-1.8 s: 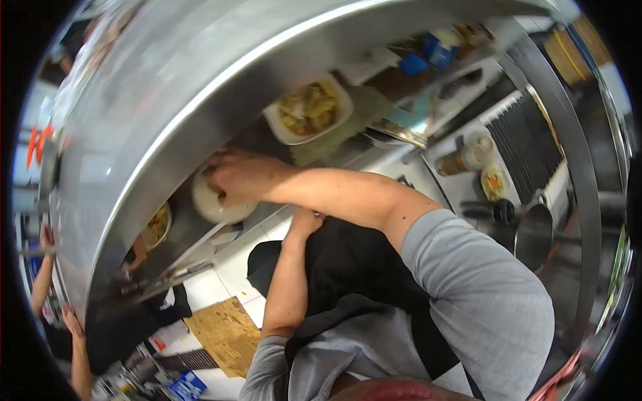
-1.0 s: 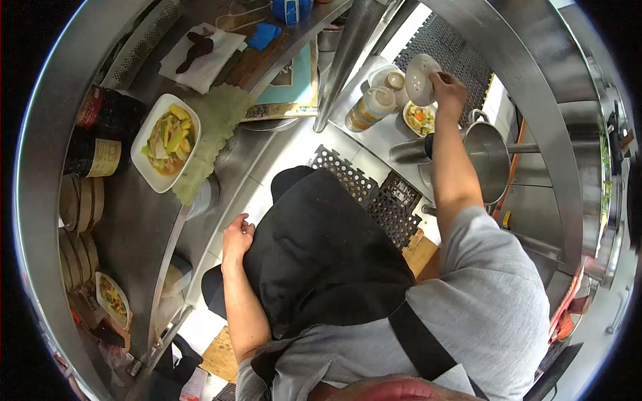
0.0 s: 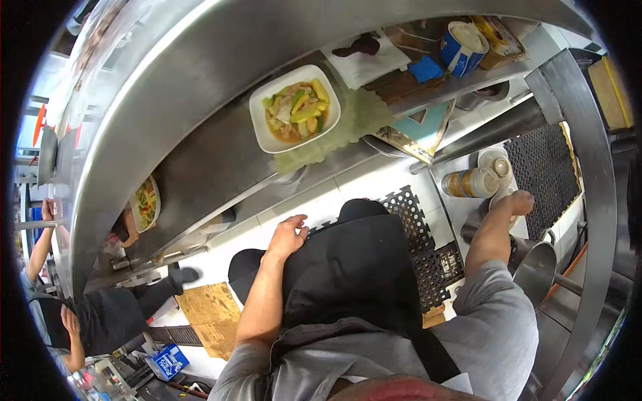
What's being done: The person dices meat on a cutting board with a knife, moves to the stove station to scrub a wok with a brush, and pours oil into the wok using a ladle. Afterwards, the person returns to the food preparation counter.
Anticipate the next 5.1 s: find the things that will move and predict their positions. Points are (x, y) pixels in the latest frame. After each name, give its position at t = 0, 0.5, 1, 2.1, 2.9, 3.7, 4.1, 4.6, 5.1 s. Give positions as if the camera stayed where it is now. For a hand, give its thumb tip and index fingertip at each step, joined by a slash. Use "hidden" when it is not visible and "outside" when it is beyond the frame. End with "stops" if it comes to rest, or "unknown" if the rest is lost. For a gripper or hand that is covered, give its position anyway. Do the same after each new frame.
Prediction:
round cream ceramic lid: (159, 106) (155, 112) (152, 118) (149, 129) (205, 173) (307, 123) hidden hidden hidden
left hand: (305, 229)/(304, 217) (315, 225)/(314, 211) (303, 234)/(305, 223) (299, 228)/(302, 218) (313, 223)/(311, 206) (320, 222)/(321, 206) (314, 213)/(320, 199) (208, 315)/(223, 295) (49, 111)/(55, 122)
right hand: (529, 193)/(529, 195) (398, 171)/(400, 156) (143, 137)/(125, 130) (102, 152)/(91, 143) (182, 179)/(179, 160) (279, 116)/(273, 87) (215, 275)/(214, 259) outside outside

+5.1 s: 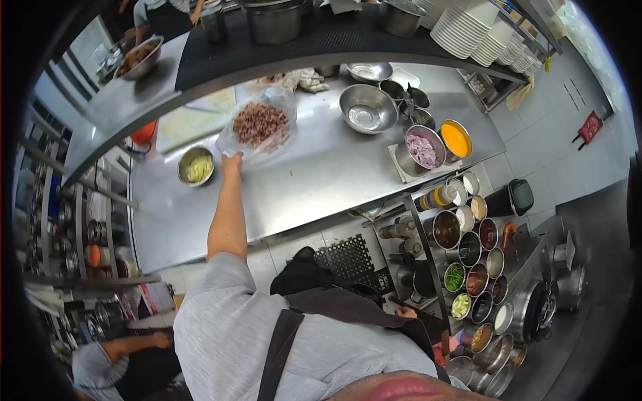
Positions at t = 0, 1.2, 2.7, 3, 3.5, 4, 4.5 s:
steel ladle with wooden handle: hidden outside outside (480, 397) outside outside outside
left hand: (240, 154)/(224, 155) (419, 338)/(426, 338) (472, 385)/(470, 384) (479, 379)/(476, 377) (486, 385)/(481, 384) (462, 378)/(463, 375) (430, 358)/(443, 353)
right hand: (396, 309)/(399, 310) outside outside outside outside outside outside

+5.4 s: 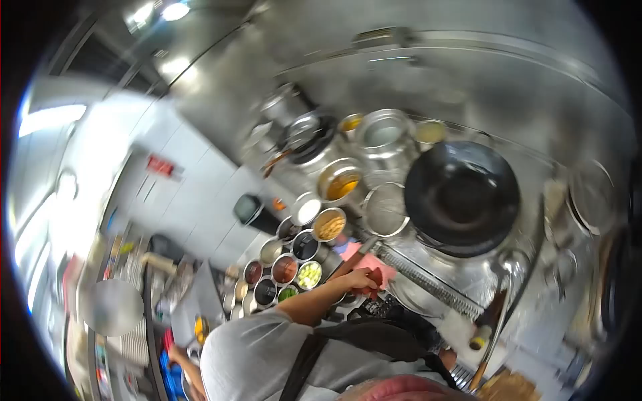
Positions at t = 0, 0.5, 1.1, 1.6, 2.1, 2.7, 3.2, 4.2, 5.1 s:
steel ladle with wooden handle: (501, 317) (501, 317) (501, 317) (501, 317) (501, 317) (472, 281) (358, 135) (400, 148) (501, 262)
red cloth: (372, 281) (364, 277) (356, 282) (355, 284) (360, 282) (361, 261) (375, 256) (366, 254) (385, 263)
left hand: (376, 285)/(377, 278) (364, 285)/(361, 275) (356, 293)/(352, 285) (355, 298)/(353, 288) (361, 291)/(361, 290) (364, 267)/(360, 255) (376, 262)/(374, 246) (367, 256)/(367, 250) (389, 267)/(382, 247)
right hand: (444, 343)/(450, 345) (454, 318)/(459, 321) (456, 316)/(461, 319) (475, 326)/(480, 330) (494, 345)/(497, 349) (499, 348)/(501, 354) (411, 165)/(415, 160) (447, 177)/(446, 177) (504, 321)/(520, 304)

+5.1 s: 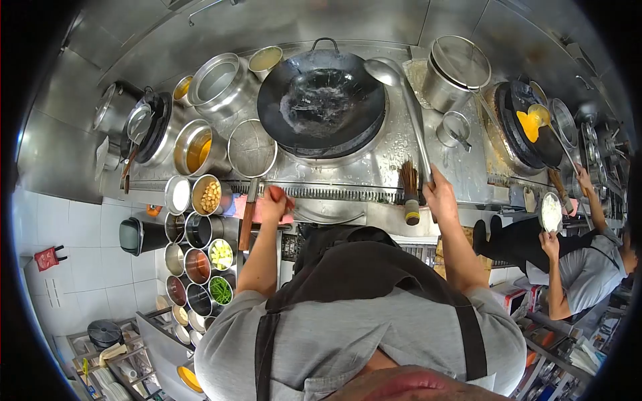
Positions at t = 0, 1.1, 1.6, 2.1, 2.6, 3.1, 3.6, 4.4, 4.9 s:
steel ladle with wooden handle: (414, 122) (297, 131) (274, 134) (266, 131) (262, 128) (265, 121) (269, 134) (272, 139) (281, 144)
bamboo wok brush: (410, 192) hidden (418, 165) (324, 92) (322, 113) (329, 74) (338, 91) (340, 84) (338, 102)
left hand: (285, 199)/(267, 185) (281, 174)/(280, 169) (245, 162)/(245, 162) (233, 148)/(239, 140) (230, 144)/(236, 136) (233, 136)/(241, 128) (231, 158)/(238, 159) (246, 185)/(242, 179) (260, 183)/(277, 187)
right hand: (428, 186)/(434, 165) (391, 175)/(393, 160) (420, 185)/(423, 176) (334, 97)/(333, 92) (331, 100)/(333, 101) (332, 80)/(334, 78) (347, 96)/(348, 92) (346, 96)/(347, 86) (346, 108)/(345, 98)

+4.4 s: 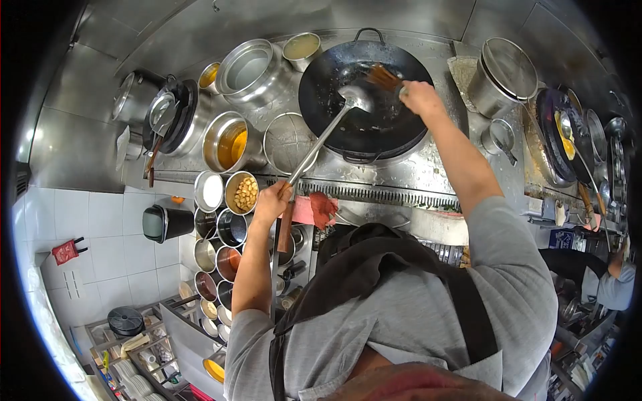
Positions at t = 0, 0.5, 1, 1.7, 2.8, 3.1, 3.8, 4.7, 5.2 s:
steel ladle with wooden handle: (321, 141) (337, 152) (343, 140) (438, 155) (441, 175) stops
red cloth: (322, 210) (322, 210) (322, 210) (322, 210) (322, 207) (324, 205) (313, 207) (331, 176) (349, 157)
bamboo wok brush: (391, 82) (387, 101) (402, 118) (487, 213) (374, 111) (337, 72) (345, 113) (438, 102) (440, 123)
left hand: (290, 190)/(286, 182) (310, 193)/(330, 198) (335, 195)/(339, 191) (416, 196)/(415, 182) (323, 217)/(310, 205) (326, 211)/(309, 196) (312, 204)/(316, 197) (327, 160)/(334, 161) (356, 153)/(354, 147)
right hand: (402, 99)/(402, 87) (400, 111)/(398, 100) (413, 126)/(413, 120) (489, 239)/(496, 227) (395, 114)/(393, 100) (350, 81)/(354, 69) (364, 118)/(362, 104) (453, 115)/(457, 99) (460, 135)/(463, 125)

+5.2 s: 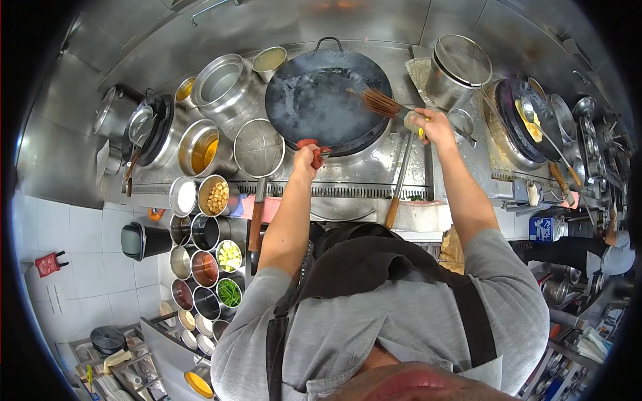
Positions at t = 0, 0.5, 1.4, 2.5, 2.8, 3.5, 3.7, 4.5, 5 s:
red cloth: (311, 152) (279, 169) (277, 170) (306, 148) (304, 146) (281, 179) (277, 200) (266, 186) (266, 186)
bamboo wok brush: (392, 109) (377, 156) (333, 161) (361, 61) (313, 120) (356, 89) (360, 43) (338, 73) (368, 36)
large black two-handled wok: (328, 98) (314, 117) (325, 108) (323, 98) stops
left hand: (317, 147)/(315, 142) (282, 168)/(282, 160) (281, 181)/(266, 157) (312, 148)/(310, 146) (312, 148)/(310, 145) (284, 175)/(279, 172) (286, 206)/(267, 194) (311, 165)/(300, 143) (319, 174)/(312, 144)
right hand: (411, 117)/(415, 110) (400, 167)/(400, 151) (352, 174)/(349, 157) (359, 71)/(371, 63) (333, 124)/(329, 114) (373, 95)/(370, 87) (367, 60)/(371, 44) (338, 85)/(347, 77) (373, 57)/(381, 42)

